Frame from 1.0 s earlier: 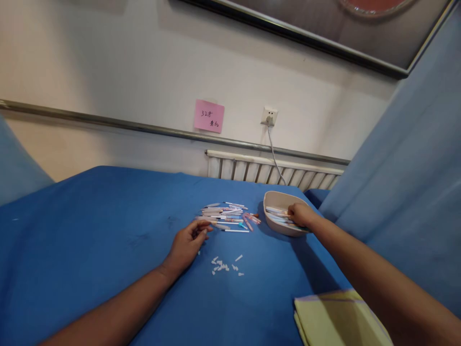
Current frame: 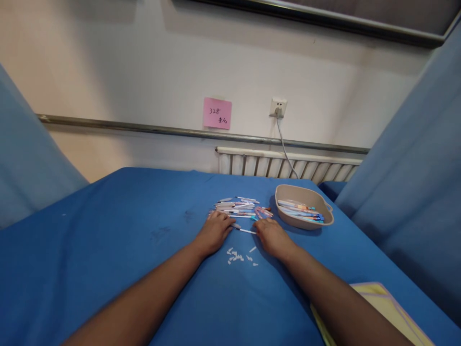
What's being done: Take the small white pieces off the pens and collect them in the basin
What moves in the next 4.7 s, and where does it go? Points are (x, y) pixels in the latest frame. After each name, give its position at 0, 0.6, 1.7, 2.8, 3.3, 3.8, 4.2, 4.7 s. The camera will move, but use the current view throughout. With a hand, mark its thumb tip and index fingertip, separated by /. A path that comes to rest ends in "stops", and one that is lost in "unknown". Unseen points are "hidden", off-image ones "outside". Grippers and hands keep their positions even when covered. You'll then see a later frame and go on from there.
white pen refill with dark tip: (246, 231) (253, 221) hidden (249, 231) (249, 231) (250, 232) (251, 233) (243, 227)
short translucent pen grip section: hidden hidden hidden hidden (224, 217) (231, 228) (221, 222) (218, 218)
left hand: (233, 228)/(238, 223) (224, 216)/(223, 215) (216, 213)/(219, 213) (226, 233)/(232, 232) (226, 221)/(228, 221) (243, 235)/(240, 239) (235, 225)/(231, 229) (231, 222)/(230, 225)
right hand: (259, 233)/(253, 228) (259, 227)/(257, 228) (242, 217)/(241, 218) (249, 217)/(251, 219) (251, 227)/(253, 230) (244, 235)/(245, 235) (260, 235)/(254, 233) (252, 234)/(248, 233)

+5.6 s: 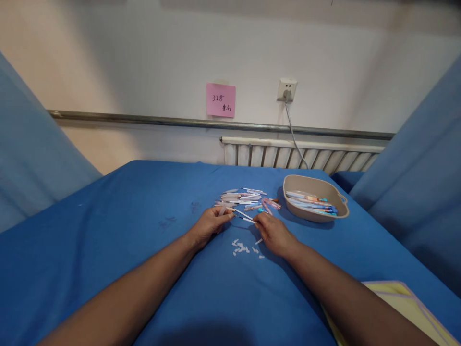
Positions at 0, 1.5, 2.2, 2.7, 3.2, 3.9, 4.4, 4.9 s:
white pen refill with dark tip: (247, 219) (245, 220) (244, 228) (255, 234) (254, 226) (236, 207) (231, 200) (244, 214)
short translucent pen grip section: (223, 210) hidden hidden hidden (241, 231) hidden hidden hidden
left hand: (236, 214)/(235, 217) (235, 217)/(241, 216) (239, 229)/(243, 230) (251, 241)/(258, 241) (247, 233)/(254, 232) (236, 214)/(239, 209) (229, 211)/(233, 206) (238, 222)/(243, 219)
right hand: (257, 226)/(253, 225) (256, 229)/(245, 222) (256, 233)/(244, 230) (262, 212)/(251, 212) (283, 196)/(270, 201) (272, 214)/(267, 211) (271, 210)/(269, 209) (274, 203)/(272, 208)

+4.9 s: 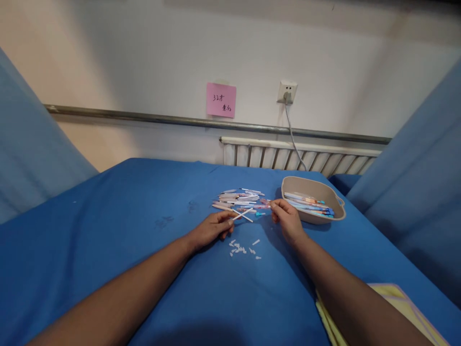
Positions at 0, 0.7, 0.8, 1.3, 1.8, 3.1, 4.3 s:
white pen refill with dark tip: (242, 214) (244, 218) (245, 218) (243, 224) (245, 224) (244, 232) (246, 221)
translucent pink pen barrel: (264, 207) (265, 210) (265, 211) (259, 219) (257, 222) (251, 232) (252, 218)
left hand: (236, 222)/(241, 220) (237, 225)/(243, 223) (237, 225)/(243, 223) (240, 229)/(242, 228) (240, 229)/(243, 228) (244, 237)/(250, 234) (239, 224)/(238, 234)
right hand: (272, 204)/(270, 210) (272, 206)/(271, 211) (271, 207)/(270, 212) (255, 223)/(253, 221) (255, 226)/(253, 224) (247, 234)/(248, 234) (260, 210)/(261, 218)

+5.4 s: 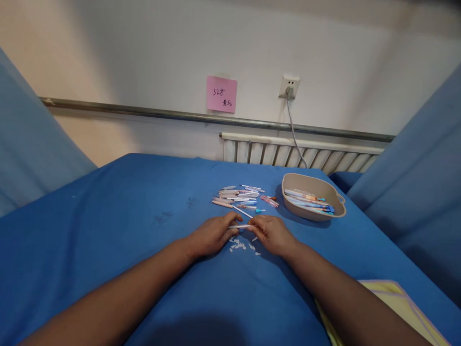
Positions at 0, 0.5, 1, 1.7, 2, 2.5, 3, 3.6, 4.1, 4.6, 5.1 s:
white pen refill with dark tip: (241, 227) (238, 217) (234, 201) (230, 197) (229, 197) (229, 198) (229, 198) (230, 197) (242, 208) (247, 218) (247, 219)
translucent pink pen barrel: (249, 227) (257, 217) (256, 222) (260, 225) stops
translucent blue pen barrel: hidden hidden hidden hidden hidden hidden hidden (257, 207) (266, 211) (264, 212) (262, 214)
left hand: (239, 231)/(243, 225) (232, 221)/(233, 226) (232, 211)/(233, 211) (229, 209)/(228, 206) (228, 209)/(228, 205) (228, 209)/(228, 206) (227, 209)/(229, 207) (229, 209)/(229, 207) (237, 218)/(237, 216) (238, 224)/(242, 225) (237, 225)/(242, 225)
right hand: (249, 228)/(249, 228) (258, 218)/(258, 218) (256, 222)/(257, 224) (268, 213)/(264, 208) (265, 213)/(260, 205) (262, 208)/(256, 201) (253, 206)/(253, 207) (255, 207)/(254, 205) (271, 206)/(268, 212) (269, 208)/(268, 213) (268, 208)/(268, 215)

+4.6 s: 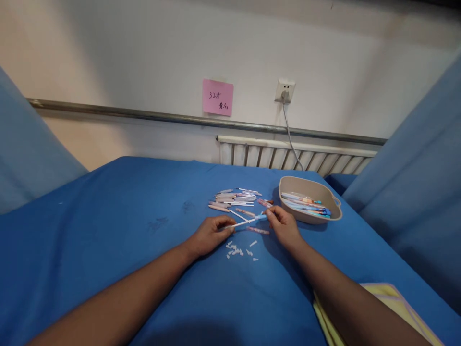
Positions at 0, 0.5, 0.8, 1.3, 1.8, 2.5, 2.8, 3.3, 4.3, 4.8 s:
white pen refill with dark tip: (244, 223) (244, 224) (243, 225) (243, 229) (240, 215) (250, 224) (264, 215) (263, 218) (259, 222) (259, 223)
translucent blue pen barrel: (261, 216) (259, 219) (255, 221) (252, 226) (267, 212) (281, 266) stops
left hand: (235, 230)/(239, 230) (234, 231)/(239, 230) (235, 232)/(241, 231) (242, 235)/(244, 232) (234, 223)/(233, 223) (243, 231)/(243, 234) (239, 227)/(243, 225) (228, 228)/(232, 221) (225, 227)/(232, 218) (230, 223)/(227, 220)
right hand: (267, 213)/(265, 217) (265, 212)/(265, 220) (259, 218)/(261, 220) (254, 227)/(256, 225) (268, 213)/(268, 215) (252, 225)/(247, 223) (270, 210)/(267, 213) (268, 210)/(264, 214) (263, 214)/(261, 219) (264, 213)/(262, 221)

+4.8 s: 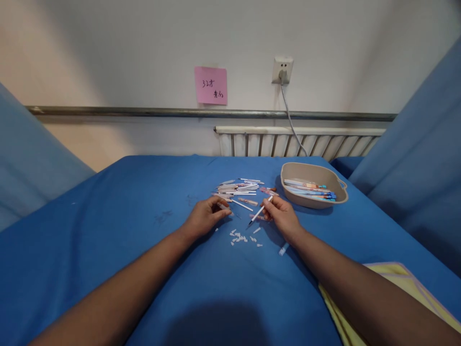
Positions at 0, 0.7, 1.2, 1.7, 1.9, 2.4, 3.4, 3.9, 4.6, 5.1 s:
white pen refill with dark tip: (260, 210) (267, 212) (269, 204) (260, 212) (262, 211) (262, 213) (266, 204) (261, 208) stops
short translucent pen grip section: (225, 210) (231, 217) (234, 215) (235, 216) (235, 217) (232, 214) (228, 214) (228, 214) (227, 213) (224, 213)
left hand: (231, 212)/(229, 209) (233, 217)/(234, 214) (236, 218)/(240, 215) (246, 218)/(240, 222) (248, 219)/(244, 221) (247, 217)/(244, 223) (246, 217)/(243, 221) (246, 217)/(242, 222) (244, 217)/(241, 224) (241, 214)/(239, 220)
right hand: (264, 200)/(263, 209) (268, 197)/(264, 207) (258, 202)/(259, 210) (248, 218)/(248, 218) (251, 215)/(252, 217) (249, 217)/(250, 220) (271, 195)/(265, 204) (259, 204)/(258, 210) (253, 212)/(251, 215) (256, 208)/(255, 211)

